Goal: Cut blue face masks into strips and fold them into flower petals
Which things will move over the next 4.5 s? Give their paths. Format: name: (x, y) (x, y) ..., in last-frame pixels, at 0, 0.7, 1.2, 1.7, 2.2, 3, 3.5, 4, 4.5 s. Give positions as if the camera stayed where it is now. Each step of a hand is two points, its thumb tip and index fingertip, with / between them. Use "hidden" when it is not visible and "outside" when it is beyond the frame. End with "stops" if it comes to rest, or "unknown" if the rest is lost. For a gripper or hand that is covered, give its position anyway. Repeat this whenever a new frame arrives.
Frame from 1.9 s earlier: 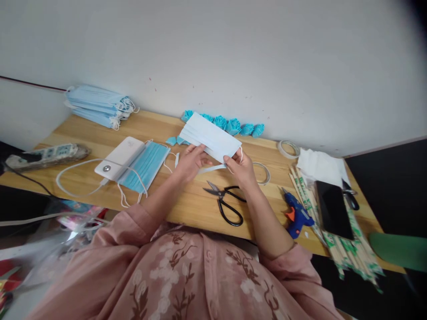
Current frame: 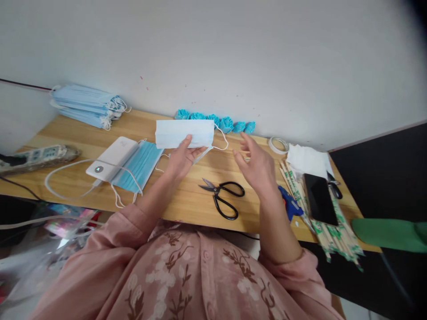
light blue face mask: (185, 134) (181, 135) (184, 135) (189, 137) (189, 138) (193, 139) stops
black-handled scissors: (221, 194) (226, 189) (224, 178) (220, 170) stops
left hand: (191, 135)/(193, 129) (186, 131)/(189, 127) (188, 131)/(195, 129) (189, 133)/(206, 137) (189, 135)/(209, 139) (195, 135)/(210, 140) (196, 135)/(212, 141) stops
right hand: (231, 153)/(236, 136) (230, 200)/(229, 178) (227, 178)/(209, 173) (218, 167)/(209, 163) stops

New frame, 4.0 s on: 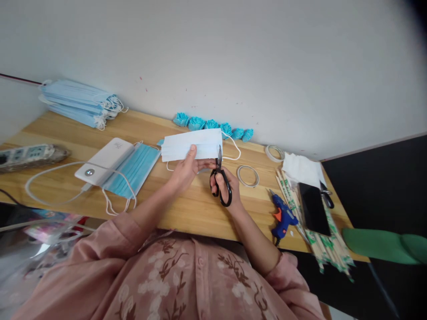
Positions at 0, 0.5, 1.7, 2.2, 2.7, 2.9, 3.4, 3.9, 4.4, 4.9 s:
light blue face mask: (192, 144) (192, 144) (196, 149) (202, 147) (209, 144) (208, 144) (206, 161) (212, 165) (200, 130) (175, 146)
black-handled scissors: (221, 176) (220, 175) hidden (227, 176) (236, 173) (237, 173) (235, 185) (241, 177) (226, 173) (228, 183)
left hand: (194, 142)/(211, 148) (194, 141)/(212, 150) (204, 149)/(207, 150) unknown

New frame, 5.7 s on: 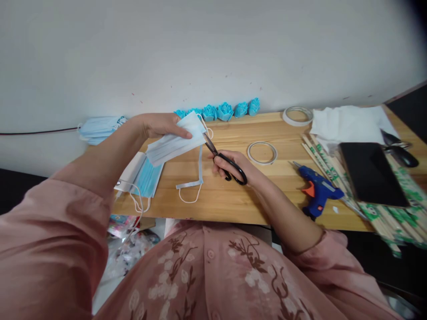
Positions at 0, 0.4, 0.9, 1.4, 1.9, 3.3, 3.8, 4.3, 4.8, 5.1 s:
light blue face mask: (177, 141) (184, 148) (186, 150) (189, 151) (190, 150) (188, 149) (190, 153) (190, 153) (204, 140) (200, 135)
black-handled scissors: (222, 159) (223, 159) (223, 159) (225, 159) (225, 158) (224, 158) (224, 157) (223, 157) (233, 147) (233, 146)
left hand: (189, 139)/(186, 134) (196, 148)/(197, 149) (197, 151)/(201, 151) (203, 152)/(209, 150) (203, 152)/(208, 149) (204, 137)/(204, 141) (207, 145)/(207, 148) (205, 145)/(208, 148) (197, 143)/(200, 142) (188, 129)/(188, 120)
right hand: (211, 157)/(209, 164) (213, 157)/(208, 158) (214, 158)/(215, 166) (214, 158)/(219, 166) (214, 156)/(222, 166) (211, 159)/(216, 161) (213, 156)/(219, 163) (212, 156)/(220, 165) (222, 142)/(230, 157) (223, 140)/(228, 154)

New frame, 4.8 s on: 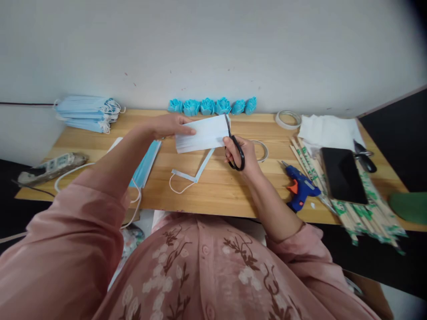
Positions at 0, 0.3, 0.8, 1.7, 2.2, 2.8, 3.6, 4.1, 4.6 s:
light blue face mask: (202, 133) (199, 128) (181, 123) (213, 144) (200, 169) (207, 175) (238, 130) (235, 130) (233, 132)
black-handled scissors: (232, 143) (231, 142) (234, 143) (245, 141) (227, 151) (231, 154) (264, 133) (263, 133) (261, 135)
L-shaped mask edge strip with ear loop: (200, 172) (200, 172) (200, 172) (200, 172) (189, 164) (180, 157) (182, 182) stops
short mask edge strip with ear loop: hidden (232, 125) (246, 123) (204, 129) (179, 132) hidden hidden (179, 144) (179, 145)
small folded blue petal: hidden hidden hidden hidden (176, 138) (176, 138) (188, 146) (178, 129) (178, 129)
left hand: (196, 136)/(197, 135) (187, 120)/(186, 111) (169, 118)/(170, 106) (194, 129)/(199, 127) unknown
right hand: (222, 137)/(228, 152) (224, 135)/(225, 149) (240, 125)/(221, 134) (231, 145)/(222, 134) (219, 162)/(208, 150) (224, 168)/(213, 154) (251, 132)/(258, 125) (248, 132)/(253, 125) (247, 133)/(251, 125)

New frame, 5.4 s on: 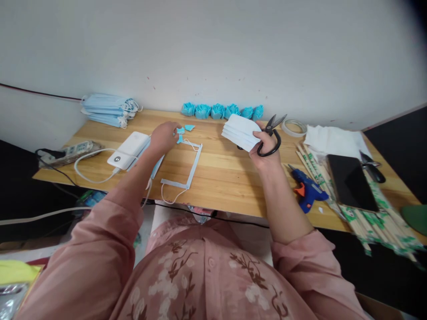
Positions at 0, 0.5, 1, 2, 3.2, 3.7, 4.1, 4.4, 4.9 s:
light blue face mask: (241, 132) (240, 134) (239, 135) (236, 137) (234, 136) (233, 138) (233, 138) (231, 137) (221, 132)
black-handled scissors: (268, 135) (265, 136) (265, 136) (261, 137) (261, 136) (259, 137) (259, 137) (258, 136) (255, 138)
L-shaped mask edge strip with ear loop: (191, 176) (191, 176) (191, 176) (189, 173) (191, 196) hidden hidden hidden hidden
short mask edge strip with ear loop: (185, 141) (184, 140) (183, 135) (187, 131) hidden hidden hidden hidden hidden
left hand: (174, 134)/(179, 128) (177, 140)/(180, 136) (175, 130)/(179, 128) (183, 124)/(183, 125) (222, 239)/(224, 244) unknown
right hand: (254, 133)/(258, 125) (251, 135)/(256, 128) (251, 135)/(255, 126) (247, 137)/(251, 127) (247, 137)/(249, 129) (245, 138)/(249, 129) (244, 138)/(248, 129) (245, 137)/(246, 129) (238, 137)/(240, 126)

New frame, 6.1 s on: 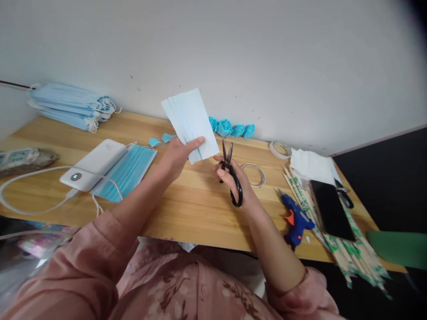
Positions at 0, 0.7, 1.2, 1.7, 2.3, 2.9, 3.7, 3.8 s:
right hand: (216, 169)/(215, 160) (212, 173)/(207, 162) stops

